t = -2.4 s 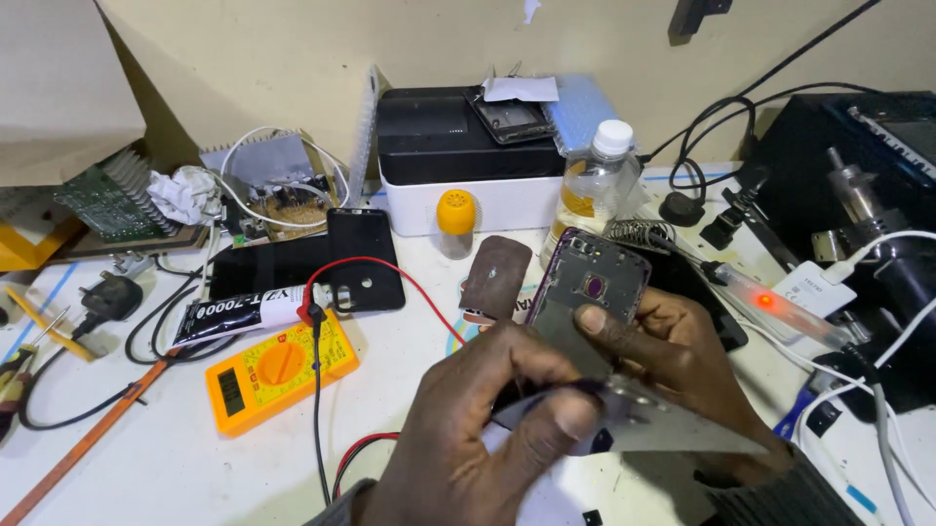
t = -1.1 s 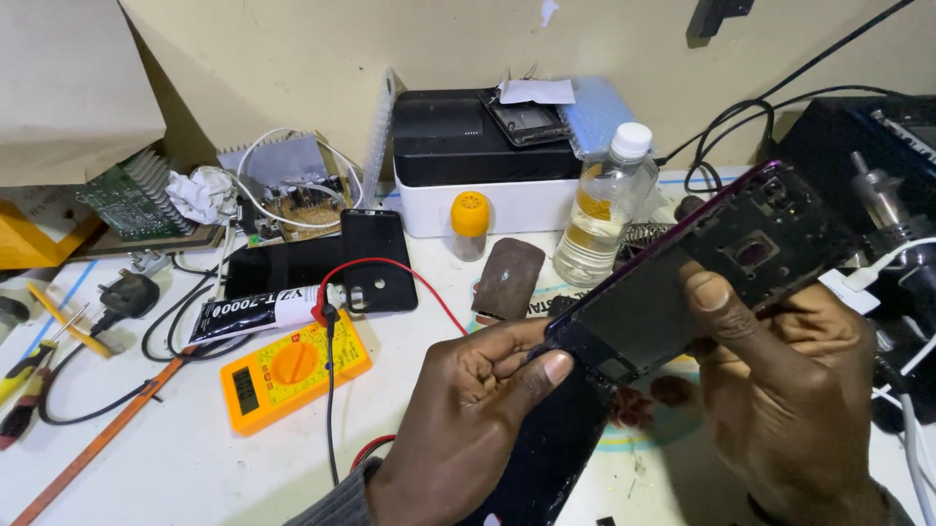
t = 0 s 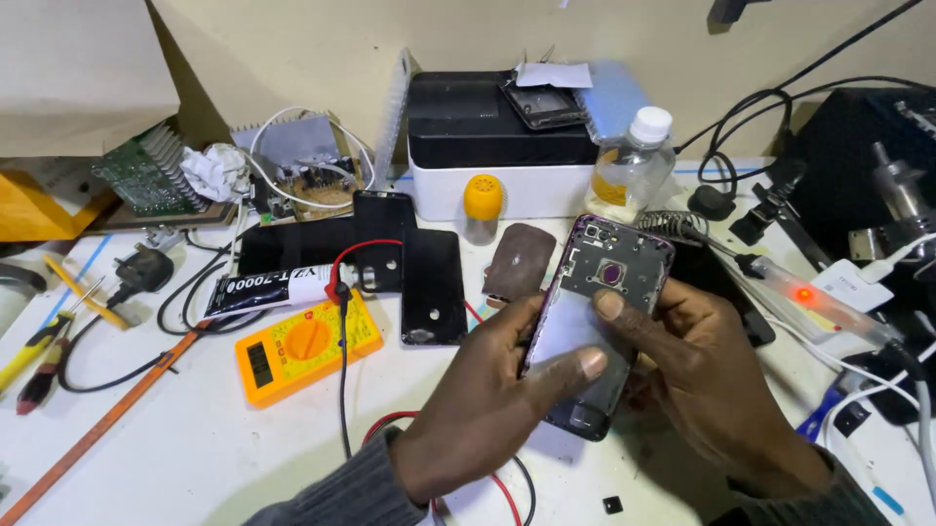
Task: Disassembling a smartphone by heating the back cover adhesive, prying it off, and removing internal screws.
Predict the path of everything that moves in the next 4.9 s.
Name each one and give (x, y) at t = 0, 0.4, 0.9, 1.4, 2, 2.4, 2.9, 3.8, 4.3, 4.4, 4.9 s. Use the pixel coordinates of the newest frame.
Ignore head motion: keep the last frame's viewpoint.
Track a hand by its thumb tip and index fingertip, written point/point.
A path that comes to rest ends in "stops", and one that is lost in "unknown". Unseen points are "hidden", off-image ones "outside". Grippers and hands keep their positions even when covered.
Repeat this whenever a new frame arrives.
purple-edged smartphone with exposed back: (594, 324) (511, 282) (496, 300) (490, 297) (492, 299) (476, 294) (484, 298) (502, 309) (560, 313) (565, 315) (555, 332)
left hand: (588, 345)/(585, 289) (505, 291)/(508, 258) (485, 275)/(521, 261) (445, 261)/(533, 270) (442, 265)/(532, 273) (425, 263)/(503, 259) (433, 267)/(516, 263) (461, 267)/(547, 273) (425, 233)/(429, 201) (293, 227)/(301, 198) outside
right hand: (605, 299)/(586, 300) (612, 307)/(580, 305) (569, 340)/(556, 317) (617, 328)/(596, 309) (530, 387)/(523, 383) (606, 341)/(603, 309) (588, 354)/(580, 335) (606, 360)/(597, 320) (594, 345)/(591, 341) (597, 343)/(597, 336) (590, 355)/(582, 337)

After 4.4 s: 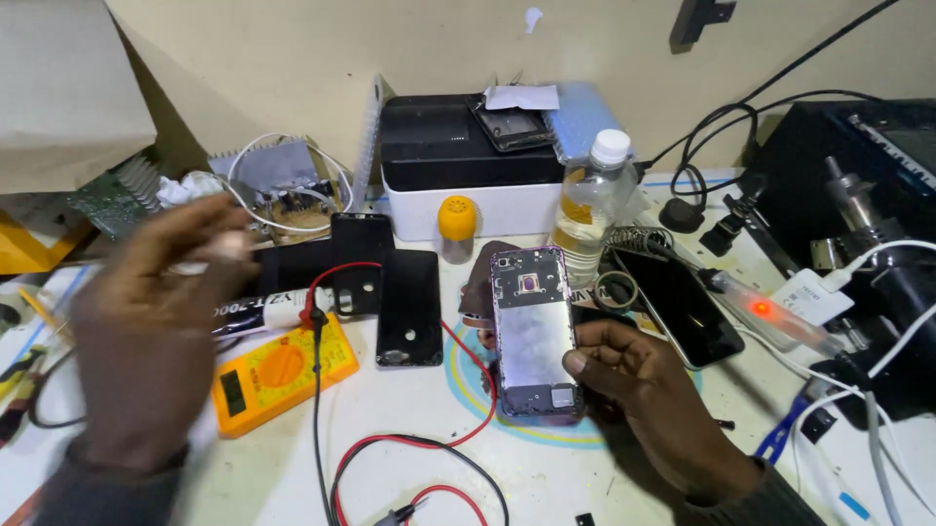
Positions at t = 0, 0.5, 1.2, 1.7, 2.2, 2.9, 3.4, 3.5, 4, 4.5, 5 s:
purple-edged smartphone with exposed back: (534, 332) (528, 348) (528, 341) (541, 321) (517, 316) (493, 323) (490, 323) (491, 324) (488, 321) (486, 326) (483, 328)
green-handled screwdriver: hidden outside outside (497, 365) (533, 356) (585, 328) (547, 385) (526, 390) (514, 398) (533, 398) (521, 402)
left hand: (261, 255)/(271, 225) outside outside (477, 317)/(481, 299) (516, 331)/(511, 324) (453, 308)/(489, 289) (444, 301)/(513, 293) (445, 302)/(515, 298) (447, 301)/(508, 295) (454, 304)/(500, 274) (444, 306)/(502, 290)
right hand: (565, 359)/(566, 352) (561, 371)/(554, 352) (562, 366)/(559, 351) (571, 359)/(557, 343) (528, 397)/(550, 359) (619, 340)/(606, 309) (550, 402)/(550, 367) (533, 406)/(534, 377) (530, 412)/(524, 389) (554, 419)/(545, 394) (542, 421)/(527, 393)

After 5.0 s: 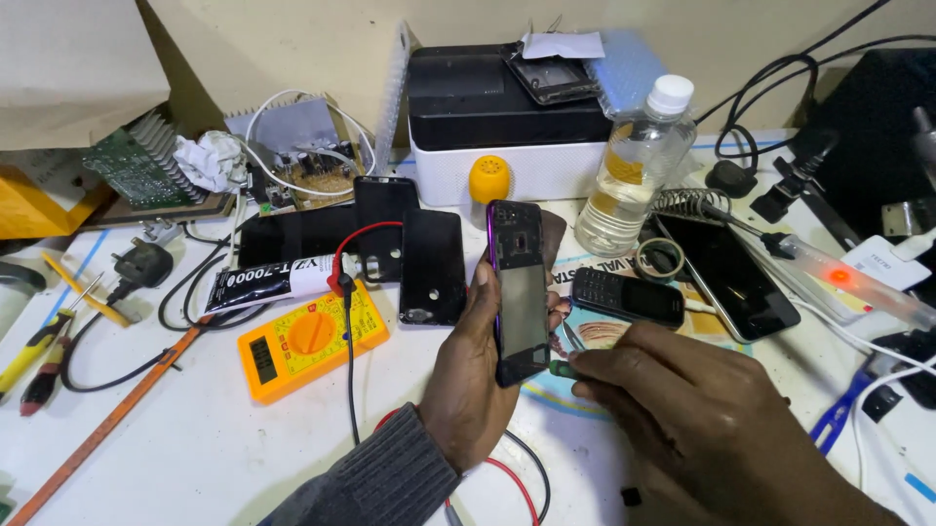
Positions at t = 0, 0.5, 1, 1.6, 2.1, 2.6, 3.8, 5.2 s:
green-handled screwdriver: (566, 370) (559, 366) (567, 359) (547, 367) (549, 366) (538, 362) (562, 354) (538, 362)
left hand: (479, 268)/(539, 253) (474, 267)/(536, 241) (478, 268)/(555, 263) (474, 263)/(550, 263) (470, 263)/(548, 271) (469, 264)/(549, 269) (479, 262)/(534, 257) (473, 265)/(526, 259)
right hand: (589, 390)/(573, 360) (594, 390)/(561, 364) (586, 355)/(622, 368) (596, 365)/(560, 385) (561, 397)/(550, 390) (557, 402)/(535, 371) (556, 385)/(544, 346) (571, 370)/(549, 361)

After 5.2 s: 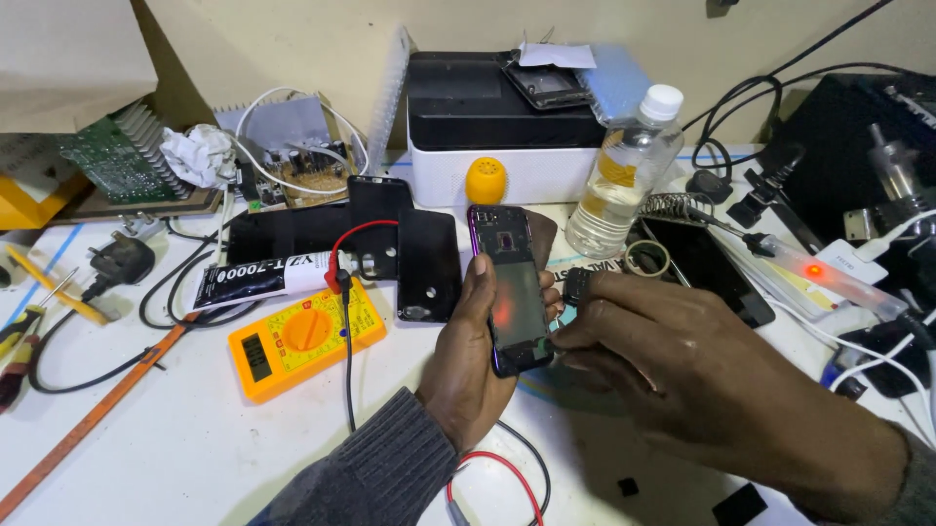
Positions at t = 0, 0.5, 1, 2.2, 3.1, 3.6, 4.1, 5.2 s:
purple-edged smartphone with exposed back: (510, 291) (510, 302) (555, 284) (536, 296) (581, 330) (578, 346) (623, 331) (621, 337)
green-handled screwdriver: (547, 348) (618, 340) (682, 357) (688, 372) (720, 320) (794, 346) (826, 336) (829, 338)
left hand: (476, 259)/(526, 254) (474, 275)/(546, 280) (530, 241)/(585, 260) (494, 239)/(581, 251) (547, 260)/(651, 313) (610, 306)/(611, 284) (669, 366)/(622, 262) (669, 374)/(617, 266)
right hand: (578, 356)/(559, 346) (575, 362)/(575, 329) (661, 360)/(664, 342) (669, 381)/(689, 371) (748, 352)/(712, 344) (721, 338)/(676, 351) (708, 331)/(749, 355) (708, 345)/(759, 363)

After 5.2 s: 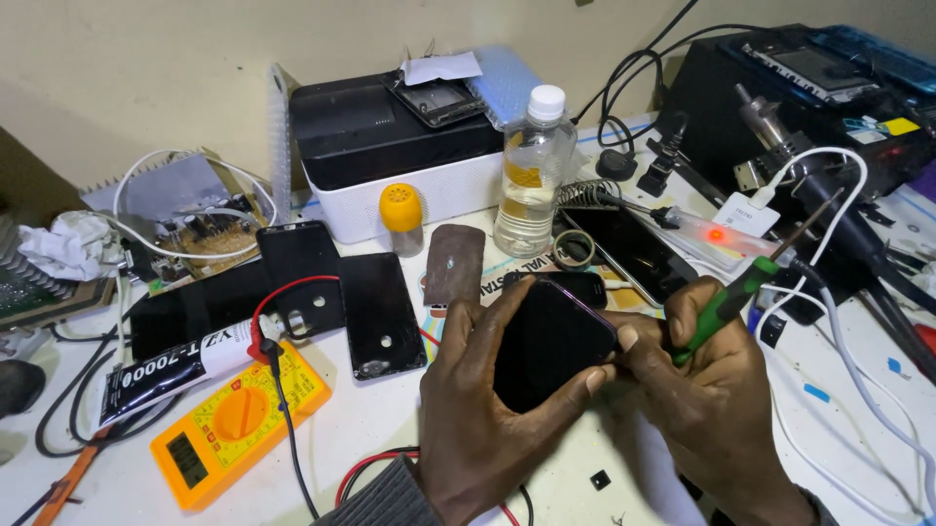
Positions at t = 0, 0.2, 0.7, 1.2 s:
purple-edged smartphone with exposed back: (550, 345) (554, 350) (570, 360) (589, 381)
green-handled screwdriver: (730, 302) (734, 300) (713, 288) (722, 290)
left hand: (598, 374)/(529, 278) (600, 384)/(539, 280) (607, 404)/(554, 289) (618, 435)/(584, 297)
right hand: (631, 332)/(679, 338) (635, 333)/(683, 341) (635, 310)/(677, 337) (630, 325)/(690, 337)

